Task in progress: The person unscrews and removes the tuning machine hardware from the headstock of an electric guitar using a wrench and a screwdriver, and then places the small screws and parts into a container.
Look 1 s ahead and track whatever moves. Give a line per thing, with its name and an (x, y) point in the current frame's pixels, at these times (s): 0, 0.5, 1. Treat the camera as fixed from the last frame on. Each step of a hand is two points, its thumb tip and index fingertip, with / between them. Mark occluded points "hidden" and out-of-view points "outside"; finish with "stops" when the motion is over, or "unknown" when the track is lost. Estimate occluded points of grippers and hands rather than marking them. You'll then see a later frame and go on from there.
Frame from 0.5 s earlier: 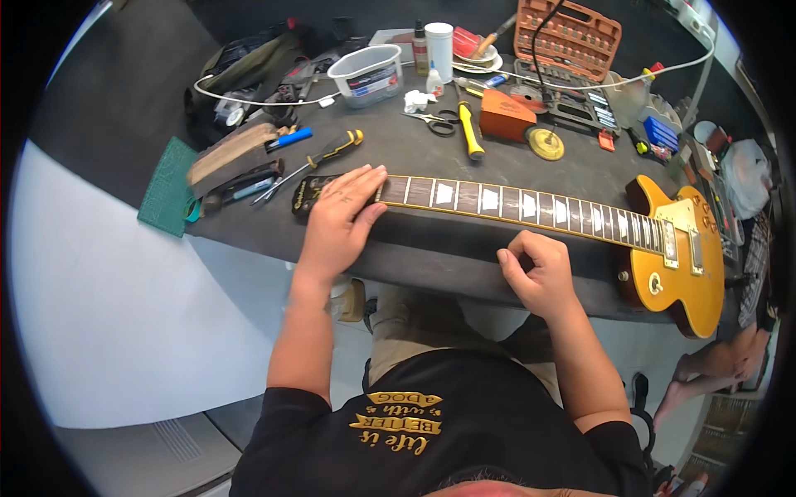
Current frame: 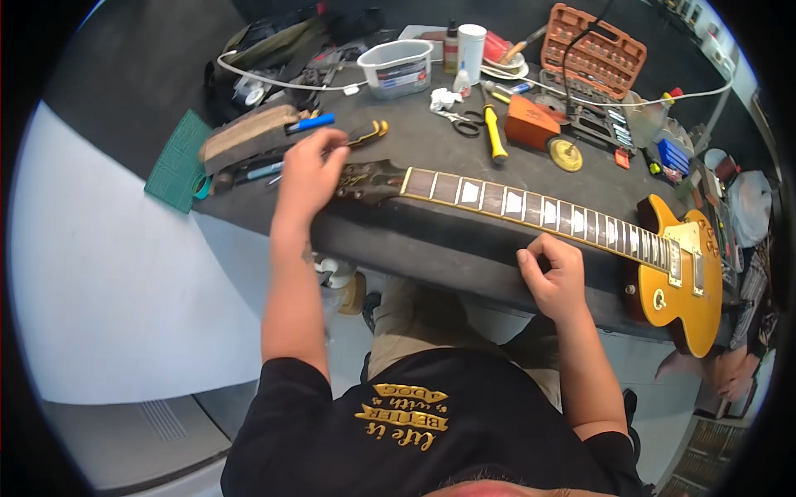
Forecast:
small metal wrench: (272, 183) (284, 174) (295, 165)
left hand: (349, 152)/(347, 141) (336, 134)/(333, 127) (293, 174)/(288, 164)

